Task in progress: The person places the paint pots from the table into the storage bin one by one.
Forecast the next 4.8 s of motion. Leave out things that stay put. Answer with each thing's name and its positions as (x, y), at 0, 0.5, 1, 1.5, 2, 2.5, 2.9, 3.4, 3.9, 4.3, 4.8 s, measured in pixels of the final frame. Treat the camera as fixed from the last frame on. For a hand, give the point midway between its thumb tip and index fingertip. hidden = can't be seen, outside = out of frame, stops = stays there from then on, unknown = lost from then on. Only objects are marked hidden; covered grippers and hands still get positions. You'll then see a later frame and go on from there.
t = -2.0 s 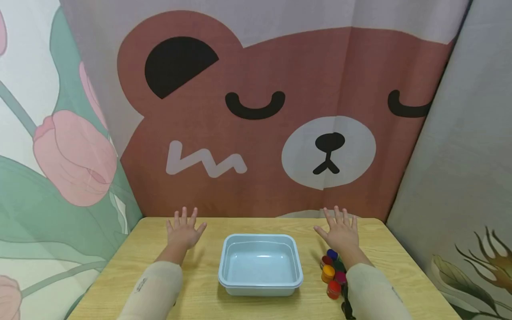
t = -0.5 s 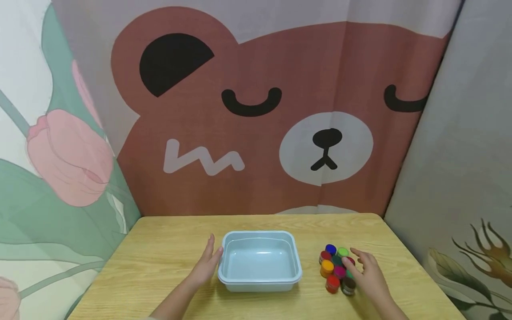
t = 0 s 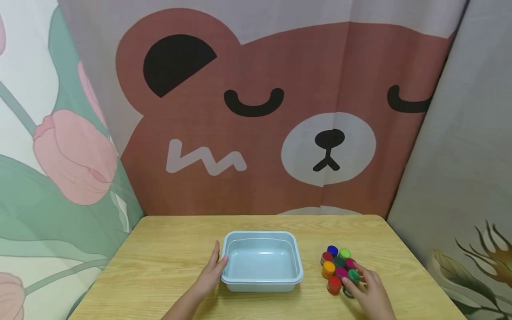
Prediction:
brown-lidded paint pot: (349, 290) (350, 286) (351, 286) (352, 286) (337, 264) (301, 242) (277, 236) (258, 237) (245, 242) (239, 247) (239, 254)
right hand: (351, 269) (349, 280) (349, 283) (352, 280) (336, 259) (299, 239) (275, 234) (256, 237) (242, 242) (237, 248) (238, 254)

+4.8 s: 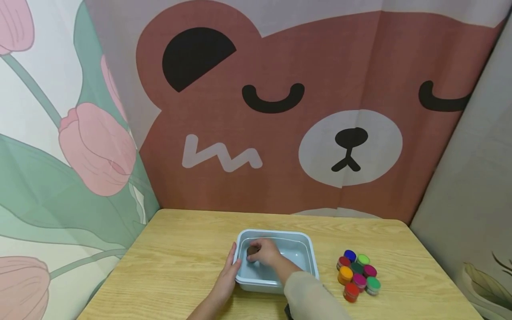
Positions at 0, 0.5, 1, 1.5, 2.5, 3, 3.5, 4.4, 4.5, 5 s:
right hand: (251, 252) (251, 252) (253, 248) (266, 242) (327, 247) (357, 258) (372, 272) (373, 279) (373, 279) (377, 277)

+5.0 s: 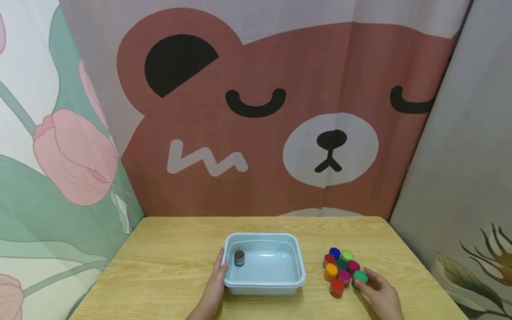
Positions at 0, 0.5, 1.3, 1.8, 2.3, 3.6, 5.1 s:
green-lidded paint pot: (360, 279) (360, 264) (319, 241) (297, 238) (273, 241) (251, 249) (250, 258)
right hand: (361, 272) (361, 258) (319, 238) (296, 236) (272, 239) (249, 250) (250, 251)

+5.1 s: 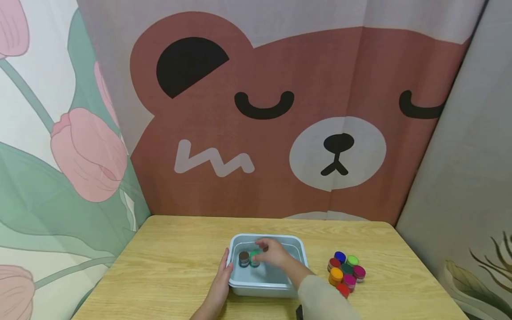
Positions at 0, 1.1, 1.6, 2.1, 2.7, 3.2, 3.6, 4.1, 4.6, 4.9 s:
deep pink-lidded paint pot: (359, 274) (359, 274) (359, 274) (359, 274) (359, 274) (359, 272) (360, 273) (359, 272) (364, 266) (361, 258)
right hand: (255, 252) (287, 238) (314, 238) (340, 247) (360, 261) (361, 267) (360, 267) (358, 268) (365, 261) (361, 253)

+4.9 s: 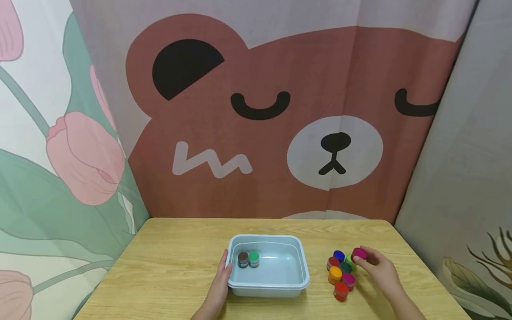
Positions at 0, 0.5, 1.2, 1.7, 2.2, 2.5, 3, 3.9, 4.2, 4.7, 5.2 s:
deep pink-lidded paint pot: (359, 256) (336, 242) (303, 236) (282, 241) (271, 243) (267, 246) (265, 251) (264, 257) stops
right hand: (360, 251) (337, 239) (302, 234) (281, 239) (269, 243) (266, 246) (263, 252) (265, 258) (266, 255) (273, 246) (287, 241)

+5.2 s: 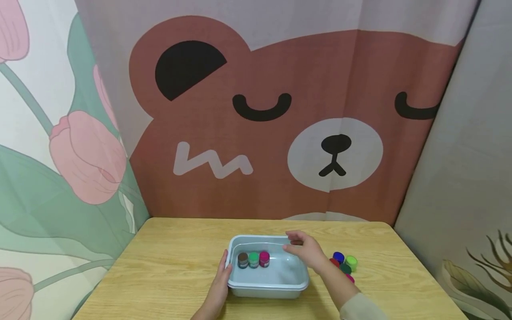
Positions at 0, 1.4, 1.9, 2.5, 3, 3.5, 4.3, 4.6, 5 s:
magenta-lidded paint pot: (350, 279) (350, 279) (350, 279) (348, 281) (351, 282) (354, 279) (346, 262) (338, 255) (323, 249)
right hand: (287, 242) (339, 262) (349, 272) (350, 277) (351, 278) (354, 273) (348, 257) (338, 250) (323, 246)

